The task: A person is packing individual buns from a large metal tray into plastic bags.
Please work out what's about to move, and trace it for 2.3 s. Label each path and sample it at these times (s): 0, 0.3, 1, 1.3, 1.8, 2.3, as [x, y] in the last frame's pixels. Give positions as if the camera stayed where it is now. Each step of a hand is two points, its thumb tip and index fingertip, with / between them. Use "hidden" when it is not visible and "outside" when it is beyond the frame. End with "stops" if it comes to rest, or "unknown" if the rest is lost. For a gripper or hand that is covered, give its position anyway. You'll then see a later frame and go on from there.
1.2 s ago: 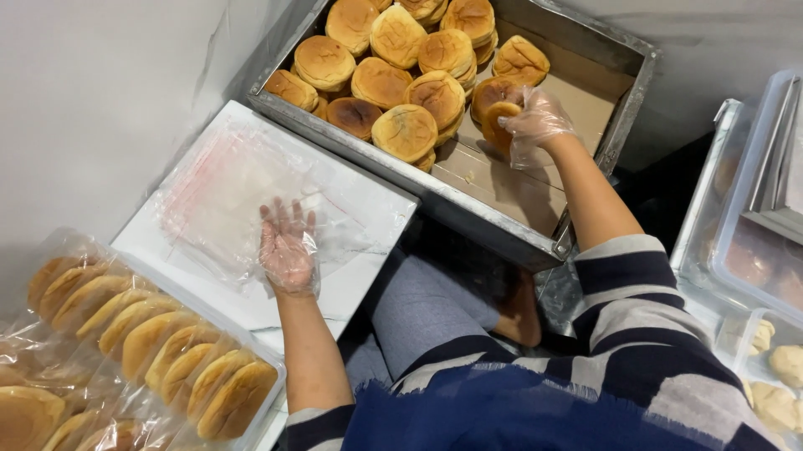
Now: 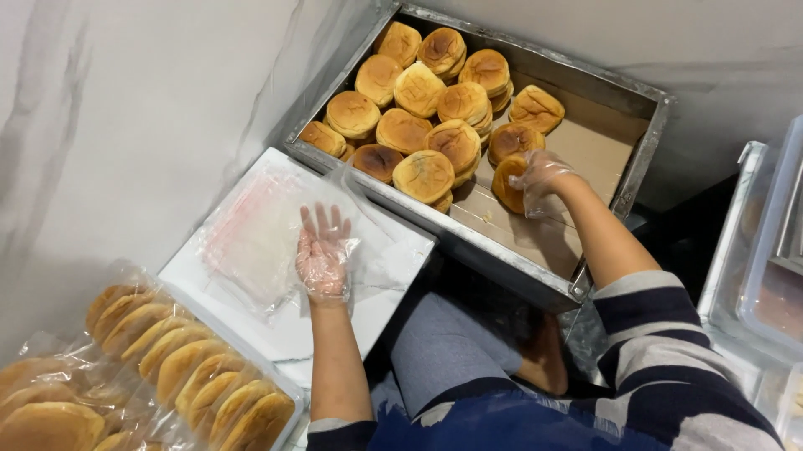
round golden bun: [512, 183] [490, 135] [409, 179] [395, 191] [380, 202] [362, 212]
clear plastic bag: [354, 219] [352, 210] [367, 212] [375, 213] [373, 217] [361, 224]
left hand: [299, 233]/[301, 208] [301, 222]/[303, 198] [304, 221]/[308, 196] [318, 219]/[320, 194] [299, 219]/[337, 188] [288, 233]/[341, 205]
right hand: [509, 185]/[520, 164] [501, 121]/[503, 111] [425, 172]/[419, 148] [416, 176]/[411, 161] [403, 190]/[403, 171] [411, 151]/[393, 186]

